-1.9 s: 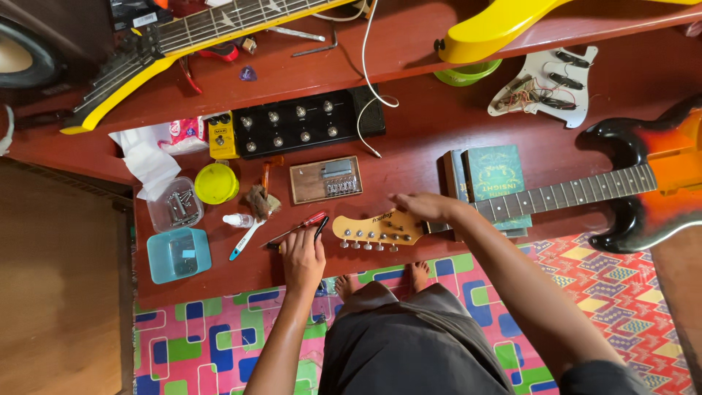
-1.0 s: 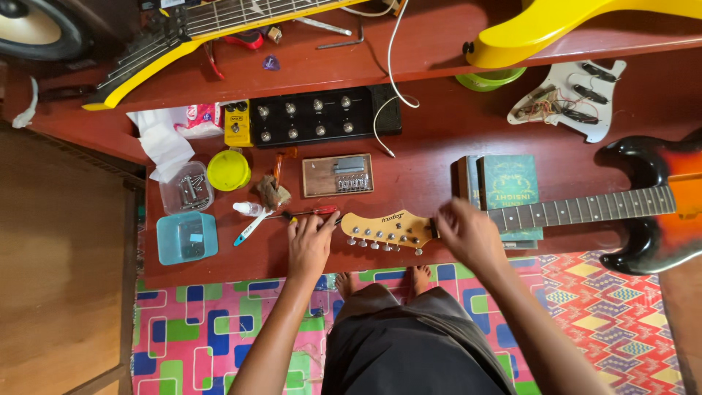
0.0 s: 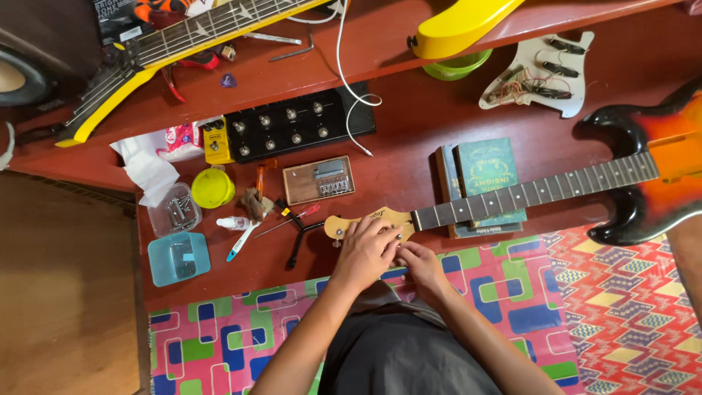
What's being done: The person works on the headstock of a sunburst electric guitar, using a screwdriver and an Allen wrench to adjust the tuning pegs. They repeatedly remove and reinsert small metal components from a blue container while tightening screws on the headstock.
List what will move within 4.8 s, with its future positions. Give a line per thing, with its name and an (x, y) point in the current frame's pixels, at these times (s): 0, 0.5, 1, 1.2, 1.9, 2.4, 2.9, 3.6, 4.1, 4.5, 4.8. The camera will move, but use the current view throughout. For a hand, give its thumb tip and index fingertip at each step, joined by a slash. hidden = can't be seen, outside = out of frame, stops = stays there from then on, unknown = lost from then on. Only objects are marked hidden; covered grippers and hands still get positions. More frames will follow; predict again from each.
chrome tuning peg: (399, 247) (408, 247) (407, 252) (412, 251) (416, 250) (408, 245) (418, 235) (421, 236) (428, 230) (432, 231) (435, 228)

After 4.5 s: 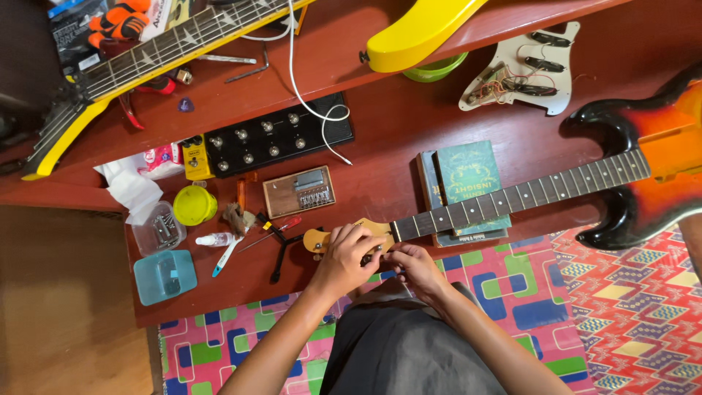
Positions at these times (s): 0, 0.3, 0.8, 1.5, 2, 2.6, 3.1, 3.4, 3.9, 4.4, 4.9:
chrome tuning peg: (387, 256) (387, 254) (387, 256) (388, 257) (388, 255) (386, 256) (387, 256) (388, 255) (398, 271) (404, 280) (238, 282)
small metal tuner bushing: hidden hidden hidden hidden hidden hidden hidden hidden (367, 236) (359, 251) (241, 280)
left hand: (379, 251)/(380, 244) (381, 247)/(375, 247) (379, 250)/(381, 247) (378, 251)/(380, 248) (382, 248)/(380, 243) (382, 248)/(381, 245) (380, 249)/(381, 246) (382, 249)/(380, 246) (366, 237)/(367, 230) (355, 254)/(363, 247) (238, 277)/(244, 267)
right hand: (387, 256)/(385, 254) (386, 256)/(384, 255) (387, 257)/(384, 253) (386, 256)/(383, 253) (385, 258)/(383, 252) (385, 256)/(384, 252) (385, 257)/(383, 254) (387, 258)/(386, 254) (385, 258)/(387, 254) (419, 286)/(406, 282) (238, 288)/(236, 282)

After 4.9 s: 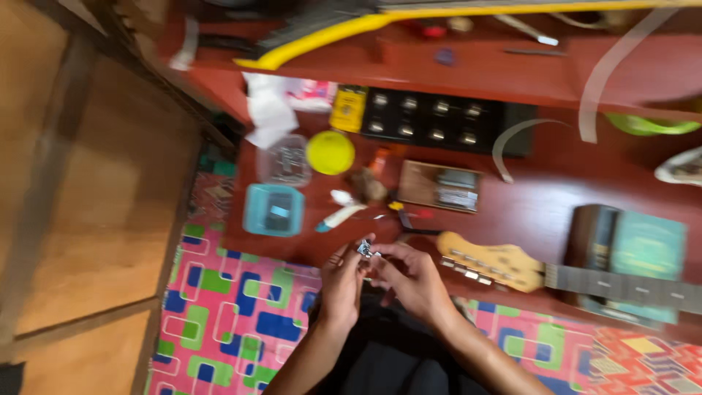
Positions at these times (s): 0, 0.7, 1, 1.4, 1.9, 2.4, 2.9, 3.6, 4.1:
chrome tuning peg: (365, 250) (247, 197) (247, 197) (282, 209) stops
small metal tuner bushing: (361, 248) (235, 194) (241, 196) (248, 196) (255, 204) (246, 207) (242, 209) hidden hidden
left hand: (362, 244)/(367, 236) (234, 200)/(243, 182) (241, 206)/(250, 189) (246, 202)/(253, 191) (245, 213)/(254, 200) (240, 211)/(246, 202) (241, 213)/(246, 208) (235, 221)/(233, 213) (298, 264)/(302, 262)
right hand: (375, 259)/(367, 250) (245, 201)/(243, 207) (238, 199)/(239, 204) (290, 208)/(288, 210) (264, 208)/(261, 201) (243, 211)/(250, 206) (237, 211)/(244, 206) (285, 202)/(276, 195) (383, 242)/(403, 258)

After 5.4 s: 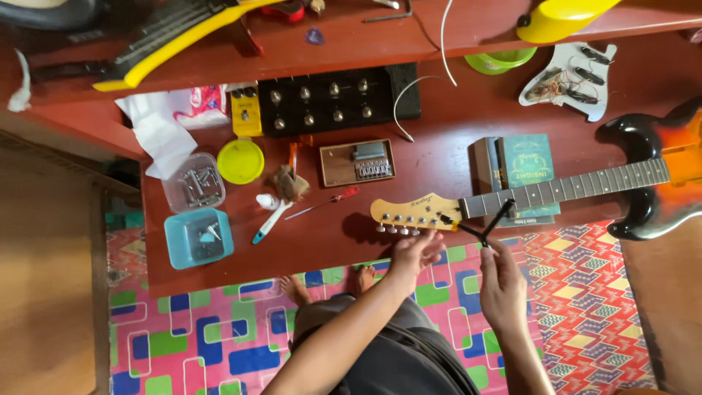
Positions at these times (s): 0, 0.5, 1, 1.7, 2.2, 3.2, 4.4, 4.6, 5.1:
black Y-shaped socket wrench: (483, 237) (485, 237) (483, 227) (493, 248) (489, 246) (465, 164) (441, 180) stops
left hand: (434, 232)/(437, 238) (426, 235)/(427, 236) (434, 241)/(434, 252) (437, 221)/(429, 223) (428, 225)/(438, 225) (432, 246)/(424, 245) (430, 232)/(427, 234) stops
right hand: (486, 253)/(480, 248) (487, 250)/(480, 246) (487, 245)/(484, 240) (494, 263)/(488, 260) (486, 255)/(483, 263) (475, 177)/(465, 164) (456, 183)/(454, 179) (436, 237)/(439, 227) (433, 229)/(436, 218)

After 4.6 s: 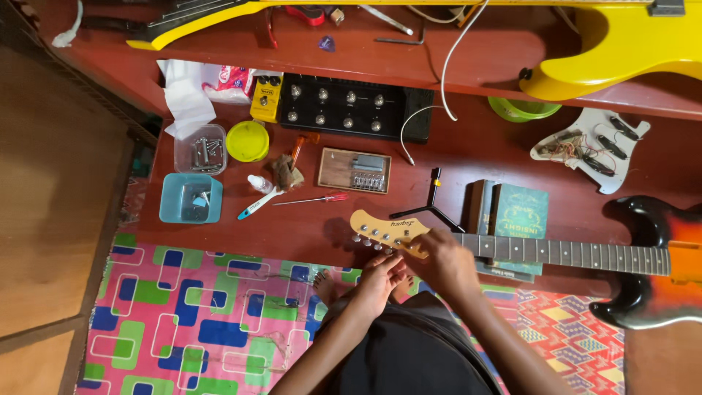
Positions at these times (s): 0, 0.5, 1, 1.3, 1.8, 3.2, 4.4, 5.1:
left hand: (404, 255)/(398, 256) (408, 253)/(400, 257) (406, 252)/(403, 255) (410, 251)/(405, 253) (402, 248)/(401, 250) (405, 248)/(404, 251) (398, 239)/(403, 246) (403, 251)/(401, 252)
right hand: (405, 258)/(411, 249) (405, 250)/(411, 240) (410, 255)/(409, 242) (408, 250)/(411, 235) (404, 246)/(412, 234) (407, 249)/(412, 242) stops

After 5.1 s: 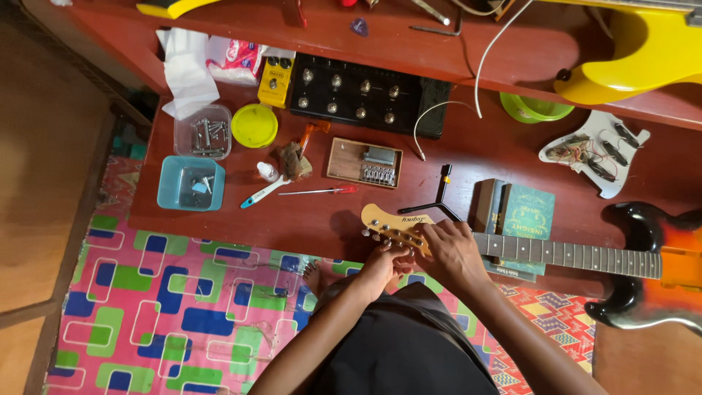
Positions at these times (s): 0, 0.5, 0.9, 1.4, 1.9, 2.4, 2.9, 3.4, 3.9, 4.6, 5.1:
chrome tuning peg: (396, 246) (395, 245) (396, 245) (396, 245) (397, 246) (395, 246) (395, 246) (394, 248) (407, 264) (287, 220) (186, 183)
small metal tuner bushing: hidden hidden hidden hidden hidden hidden (431, 234) (417, 242) (424, 244) (265, 223) (218, 204)
left hand: (411, 247)/(408, 248) (409, 244)/(407, 248) (410, 244)/(407, 249) (408, 245)/(406, 251) (412, 246)/(409, 249) (410, 244)/(407, 247) (412, 248)/(409, 251) (415, 251)/(412, 251) (409, 263)/(409, 262) (176, 190)/(186, 192) (178, 176)/(188, 178)
right hand: (414, 251)/(422, 240) (420, 255)/(413, 240) (421, 256)/(415, 243) (423, 256)/(414, 248) (427, 251)/(432, 241) (421, 255)/(421, 244) (440, 238)/(430, 236) (429, 255)/(427, 249) (423, 251)/(425, 252) (269, 225)/(266, 228) (219, 211)/(217, 208)

